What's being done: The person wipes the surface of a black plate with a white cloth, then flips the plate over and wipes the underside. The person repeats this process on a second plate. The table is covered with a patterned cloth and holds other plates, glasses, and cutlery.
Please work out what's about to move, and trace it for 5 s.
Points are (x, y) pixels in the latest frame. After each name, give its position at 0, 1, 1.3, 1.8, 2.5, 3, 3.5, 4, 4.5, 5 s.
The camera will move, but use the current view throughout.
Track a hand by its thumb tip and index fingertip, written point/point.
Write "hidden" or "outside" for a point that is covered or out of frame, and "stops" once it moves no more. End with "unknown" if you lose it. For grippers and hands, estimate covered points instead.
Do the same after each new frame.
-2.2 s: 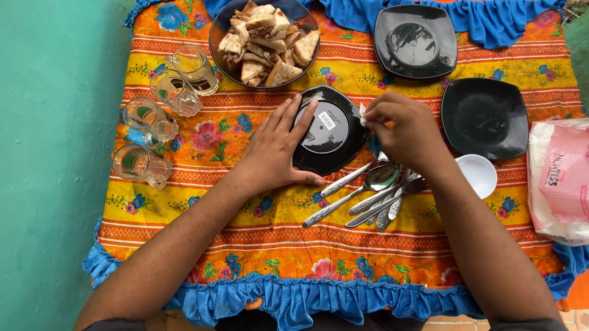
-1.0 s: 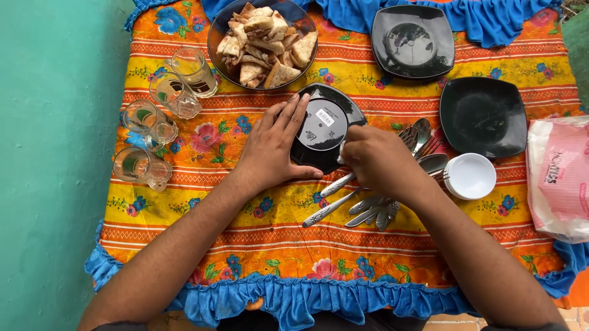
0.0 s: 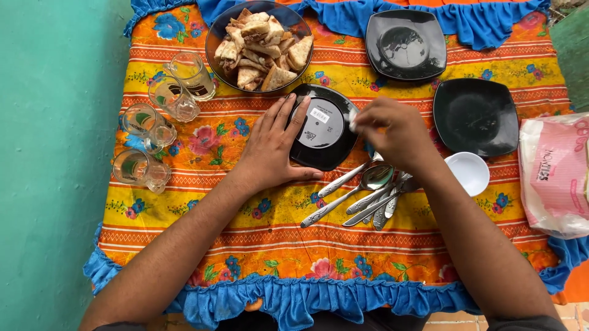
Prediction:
small white wiping tissue: (353, 120) (353, 119) (343, 146) (348, 122) (352, 122) (333, 167) (344, 134) (352, 127) (336, 152) (345, 138)
left hand: (323, 180)/(308, 99) (323, 175)/(312, 99) (325, 174)/(309, 102) (322, 175)/(310, 101) (320, 173)/(310, 99) (325, 171)/(308, 98) (324, 172)/(315, 105) (325, 175)/(323, 111) stops
right hand: (357, 130)/(355, 127) (358, 130)/(356, 127) (349, 153)/(346, 155) (354, 132)/(353, 129) (358, 132)/(354, 131) (339, 175)/(335, 174) (349, 145)/(349, 142) (356, 136)/(355, 134) (344, 160)/(339, 164) (350, 147)/(352, 150)

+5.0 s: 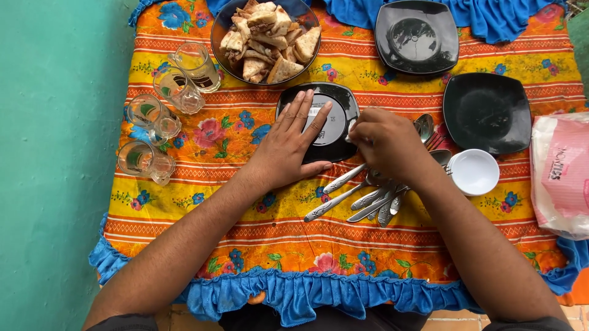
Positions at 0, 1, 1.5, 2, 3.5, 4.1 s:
small white wiping tissue: (351, 131) (338, 147) (356, 136) (362, 110) (366, 108) (352, 145)
left hand: (334, 166)/(331, 104) (333, 164)/(317, 96) (329, 169)/(319, 96) (328, 175)/(323, 96) (331, 174)/(319, 91) (332, 174)/(318, 94)
right hand: (355, 139)/(357, 142) (344, 149)/(344, 156) (360, 140)/(360, 145) (365, 122)/(364, 117) (370, 118)/(368, 116) (358, 149)/(351, 150)

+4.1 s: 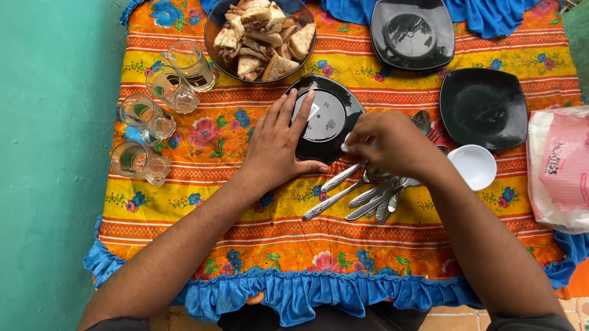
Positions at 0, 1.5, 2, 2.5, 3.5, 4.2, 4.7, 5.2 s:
small white wiping tissue: (347, 143) (339, 135) (355, 110) (335, 143) (359, 106) (352, 122) (347, 85) (341, 136)
left hand: (328, 172)/(312, 92) (324, 167)/(306, 94) (324, 166)/(310, 92) (328, 165)/(306, 91) (326, 166)/(312, 93) (327, 162)/(308, 93) stops
right hand: (353, 148)/(346, 148) (343, 141)/(341, 142) (357, 119)/(355, 116) (338, 150)/(337, 152) (362, 114)/(360, 112) (355, 134)/(351, 139) (349, 96)/(349, 97) (340, 146)/(341, 153)

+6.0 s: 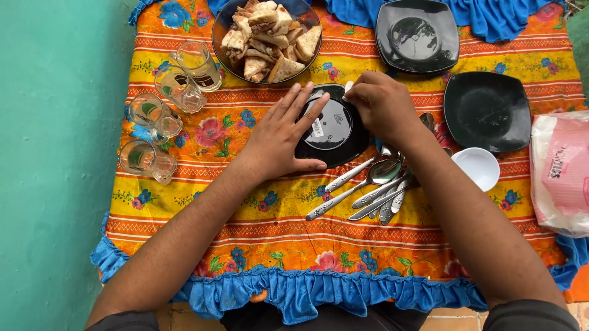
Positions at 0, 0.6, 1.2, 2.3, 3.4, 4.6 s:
small white wiping tissue: (349, 88) (361, 139) (356, 100) (353, 132) (353, 134) (355, 123)
right hand: (351, 97)/(348, 99) (364, 150)/(362, 155) (360, 112)/(358, 117) (353, 143)/(353, 150) (357, 145)/(353, 151) (360, 132)/(358, 133)

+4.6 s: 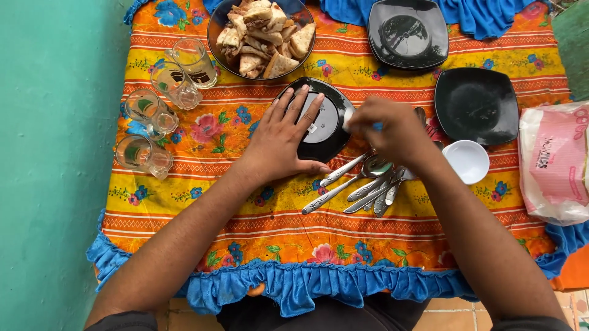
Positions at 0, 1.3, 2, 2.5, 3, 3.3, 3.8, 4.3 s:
small white wiping tissue: (348, 120) (346, 89) (351, 129) (349, 108) (342, 143) (352, 101) (352, 136) (354, 99)
left hand: (329, 174)/(321, 97) (327, 171)/(319, 97) (333, 169)/(318, 94) (328, 169)/(321, 96) (338, 161)/(317, 89) (327, 167)/(321, 94) (331, 161)/(317, 95) (331, 157)/(316, 90)
right hand: (353, 128)/(351, 130) (348, 97)/(349, 103) (358, 135)/(356, 136) (345, 120)/(347, 123) (344, 155)/(343, 155) (355, 106)/(356, 104) (358, 144)/(357, 146) (359, 106)/(360, 110)

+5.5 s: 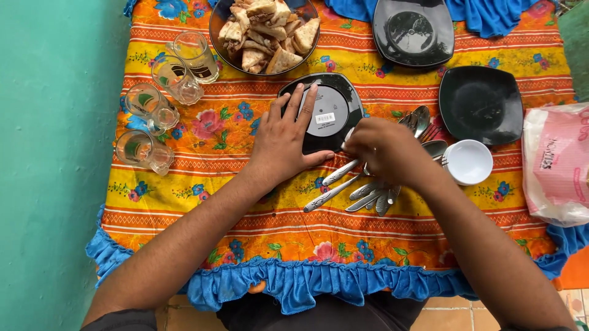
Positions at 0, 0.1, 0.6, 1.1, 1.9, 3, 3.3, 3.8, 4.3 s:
small white wiping tissue: (348, 138) (361, 108) (345, 136) (357, 106) (348, 128) (356, 122) (358, 107) (347, 130) (361, 113)
left hand: (331, 156)/(314, 86) (331, 158)/(317, 86) (331, 159)/(314, 85) (326, 167)/(320, 87) (328, 162)/(316, 79) (321, 166)/(313, 86) (323, 161)/(316, 84) (330, 155)/(312, 80) (328, 155)/(317, 85)
right hand: (352, 148)/(351, 151) (360, 115)/(363, 117) (344, 141)/(348, 149) (358, 113)/(359, 111) (344, 137)/(346, 141) (356, 130)/(357, 130) (357, 115)/(359, 116) (347, 139)/(345, 142) (358, 121)/(361, 125)

